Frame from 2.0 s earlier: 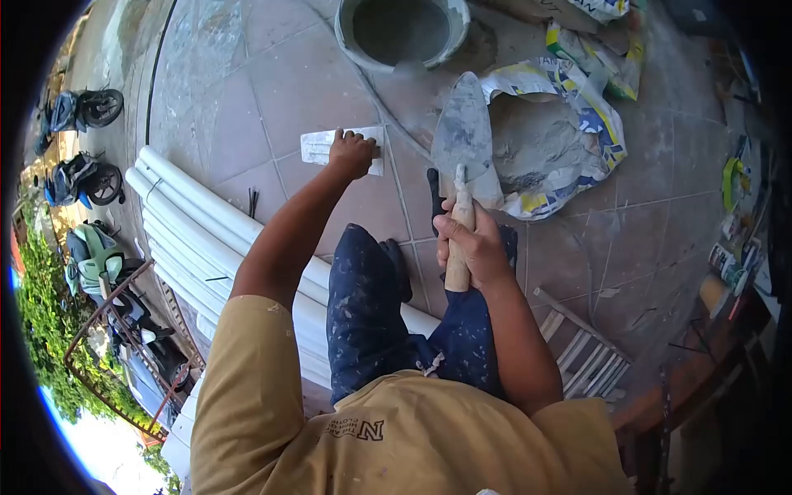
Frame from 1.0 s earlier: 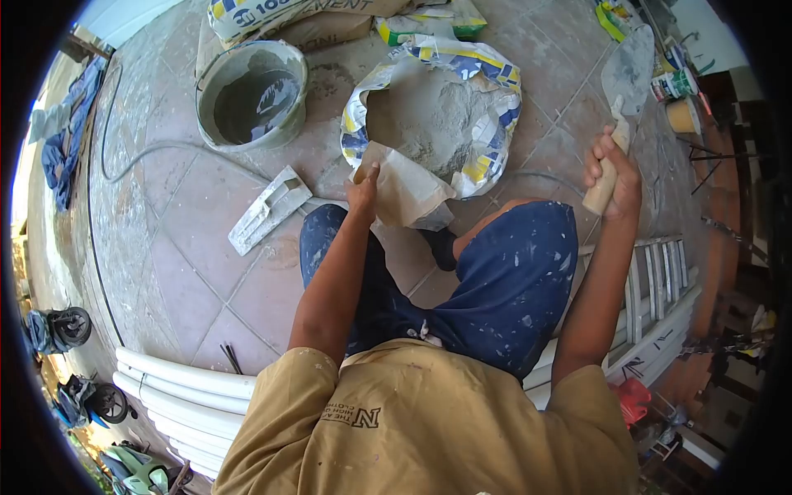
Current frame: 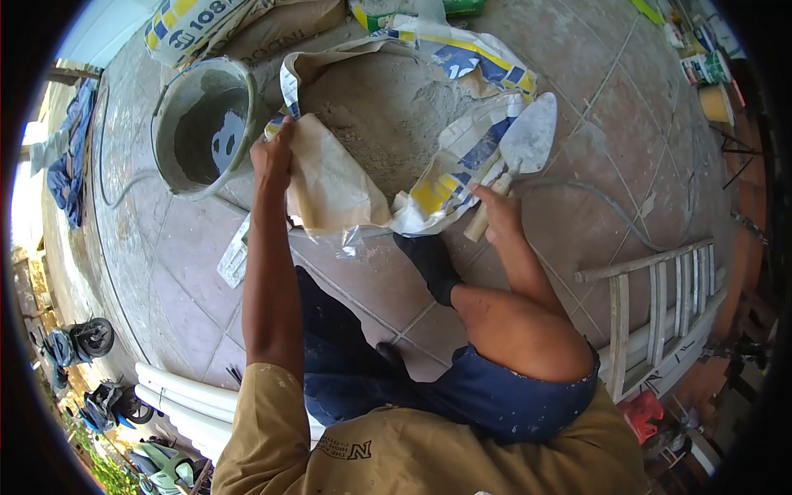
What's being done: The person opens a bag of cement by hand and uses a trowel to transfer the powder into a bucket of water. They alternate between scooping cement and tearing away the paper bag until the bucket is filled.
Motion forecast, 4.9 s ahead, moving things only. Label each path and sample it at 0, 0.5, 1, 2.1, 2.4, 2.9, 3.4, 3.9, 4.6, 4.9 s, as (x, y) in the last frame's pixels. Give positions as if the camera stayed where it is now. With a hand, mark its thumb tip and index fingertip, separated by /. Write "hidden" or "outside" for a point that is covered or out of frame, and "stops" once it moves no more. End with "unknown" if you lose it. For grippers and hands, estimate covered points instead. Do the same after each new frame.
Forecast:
pointed trowel with wooden handle: (516, 161) (558, 67) (546, 31) (562, 92) (602, 117) (612, 101) (486, 17) (512, 26) outside (541, 1)
open white, blue and yellow cement bag: (398, 130) (385, 126) (361, 137) (392, 121) (410, 124) (411, 135) (396, 133) (393, 137) (393, 109) (400, 94)
left hand: (289, 120)/(291, 131) (307, 178)/(326, 186) (331, 202)/(337, 208) (396, 40)/(390, 49) (409, 18)/(395, 24) (430, 63)/(421, 72) (397, 90)/(379, 78) (294, 89)/(295, 74) (299, 30)/(290, 32) (320, 21)/(312, 15)
right hand: (473, 185)/(481, 178) (529, 88)/(538, 81) (512, 69)/(521, 65) (488, 149)/(510, 152) (527, 143)/(545, 150) (561, 109)/(573, 112) (474, 56)/(485, 42) (487, 49)/(498, 43) (513, 14)/(528, 9) (514, 16)/(524, 14)

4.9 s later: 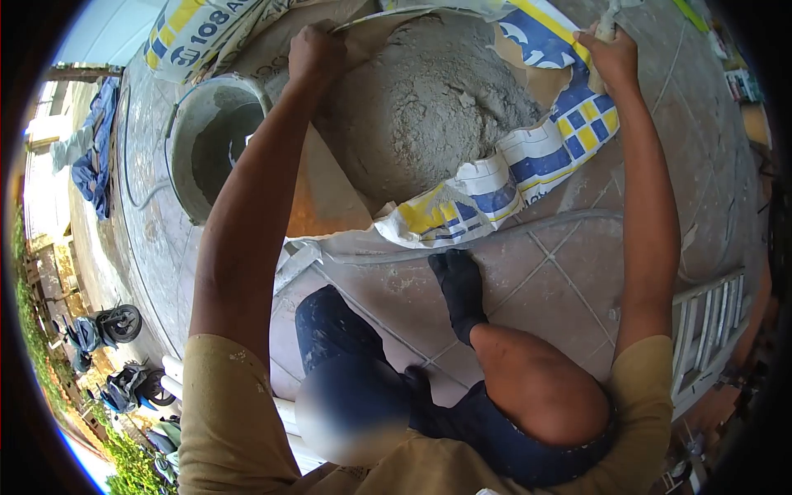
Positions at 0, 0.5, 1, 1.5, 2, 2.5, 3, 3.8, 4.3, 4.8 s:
pointed trowel with wooden handle: (610, 17) (565, 214) (505, 161) (498, 96) (468, 146) (446, 115) (234, 182) (233, 217) (405, 100) (469, 146)
open white, blue and yellow cement bag: (445, 121) (407, 132) (429, 114) (446, 116) stops
grey mixing bucket: (215, 142) (215, 142) (215, 142) (215, 142) (229, 169) (241, 163) (232, 170) (235, 166) (242, 163) (242, 164)
left hand: (346, 32)/(336, 24) (332, 308)/(330, 294) (332, 179)/(323, 175) (244, 232)/(272, 221) (245, 228)/(253, 222) (195, 230)/(213, 218) (192, 236)/(211, 224) (191, 233)/(211, 220) stops
right hand: (579, 33)/(589, 29) (558, 290)/(567, 282) (527, 235)/(537, 209) (508, 144)/(522, 119) (469, 160)/(474, 153) (483, 157)/(486, 142) (262, 185)/(273, 171) (265, 204)/(255, 201) (481, 138)/(472, 97) (467, 157)/(478, 147)

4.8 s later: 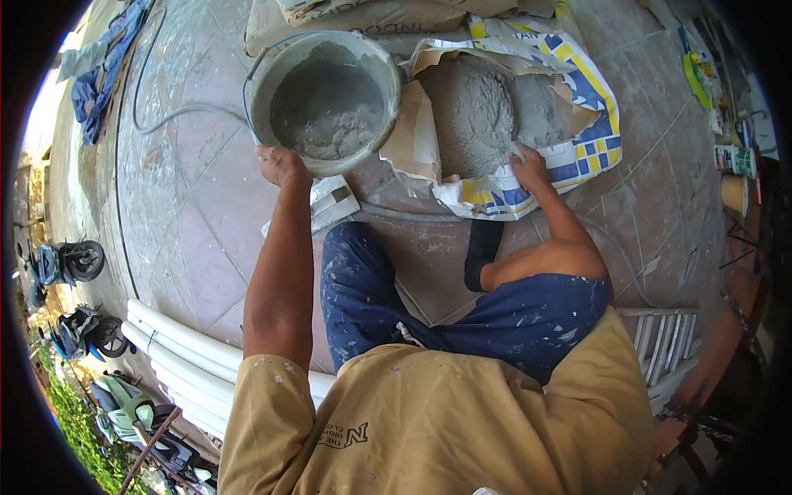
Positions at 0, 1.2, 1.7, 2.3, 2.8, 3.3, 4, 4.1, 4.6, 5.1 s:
pointed trowel with wooden handle: (514, 148) (362, 95) (369, 77) (554, 126) (500, 157) (509, 116) (361, 77) (355, 75) (523, 126) (528, 118)
right hand: (512, 155)/(517, 151) (396, 110)/(399, 102) (397, 67)/(395, 77) (566, 164)/(572, 147) (499, 169)/(501, 155) (548, 155)/(546, 133) (382, 73)/(388, 78) (382, 68)/(387, 75) (556, 161)/(556, 142) (528, 152)/(537, 134)

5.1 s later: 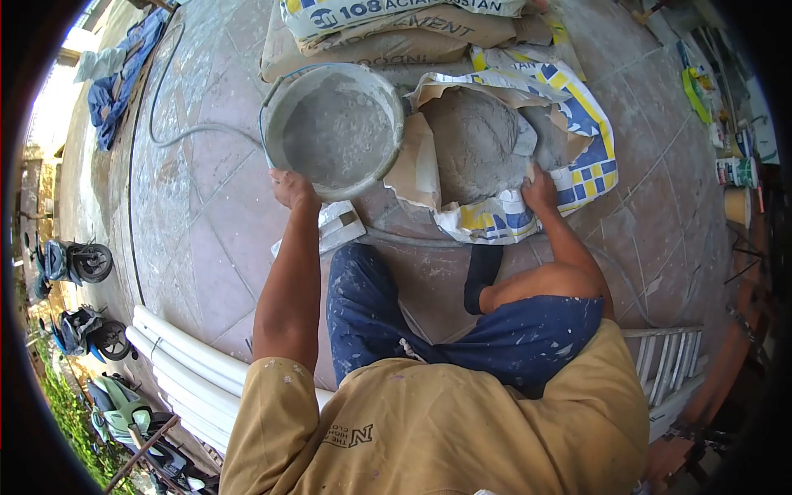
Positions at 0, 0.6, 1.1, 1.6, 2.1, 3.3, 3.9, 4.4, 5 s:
pointed trowel with wooden handle: (526, 146) (482, 155) (448, 123) (335, 169) (396, 115) (484, 177) (417, 115) (337, 104) (410, 110)
right hand: (526, 179)/(535, 161) (510, 184)/(509, 169) (502, 152)/(497, 131) (379, 180)/(370, 166) (472, 154)/(454, 121) (510, 205)/(508, 187) (472, 148)/(464, 118) (356, 91)/(368, 91) (480, 117)/(468, 105)

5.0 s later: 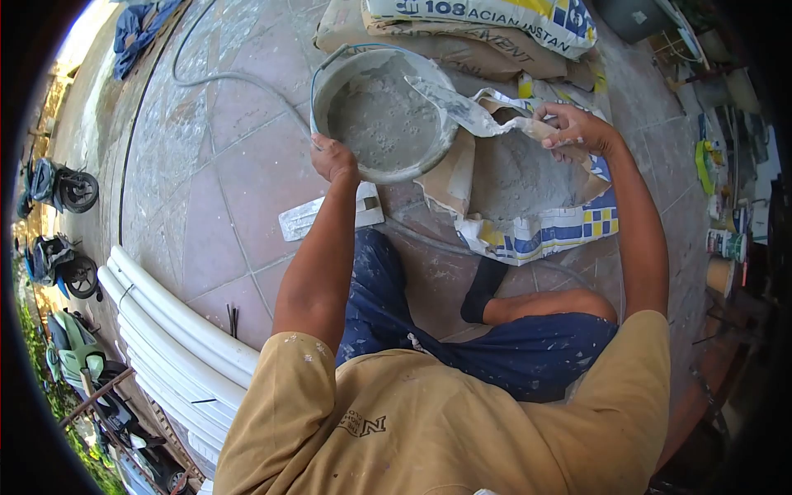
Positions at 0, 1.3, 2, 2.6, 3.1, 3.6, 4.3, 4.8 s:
pointed trowel with wooden handle: (483, 118) (502, 178) (461, 120) (391, 111) (447, 79) (572, 187) (486, 208) (500, 189)
right hand: (547, 144)/(534, 129) (513, 212)/(515, 194) (505, 157)/(498, 136) (429, 125)/(426, 119) (506, 122)/(491, 94) (575, 225)/(583, 205) (483, 217)/(483, 202) (510, 225)/(510, 210)

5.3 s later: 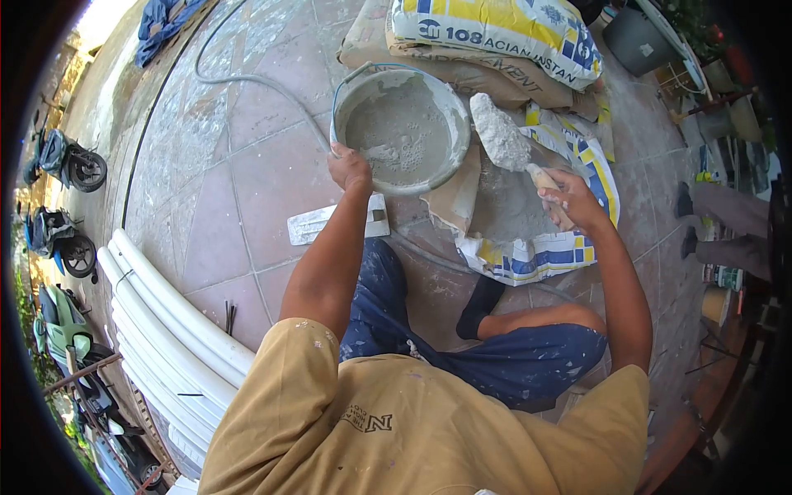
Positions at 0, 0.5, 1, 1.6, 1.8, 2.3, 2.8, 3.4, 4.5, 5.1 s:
pointed trowel with wooden handle: (516, 155) (424, 123) (493, 111) (530, 185) (499, 205) (508, 204) (518, 162) (426, 115) (540, 188) (491, 221)
right hand: (540, 193)/(536, 175) (452, 146)/(445, 134) (536, 157)/(527, 125) (519, 214)/(527, 200) (496, 219)/(501, 202) (512, 239)/(516, 224) (546, 206)/(541, 183) (452, 142)/(450, 133) (525, 214)/(538, 200) (486, 231)/(488, 219)

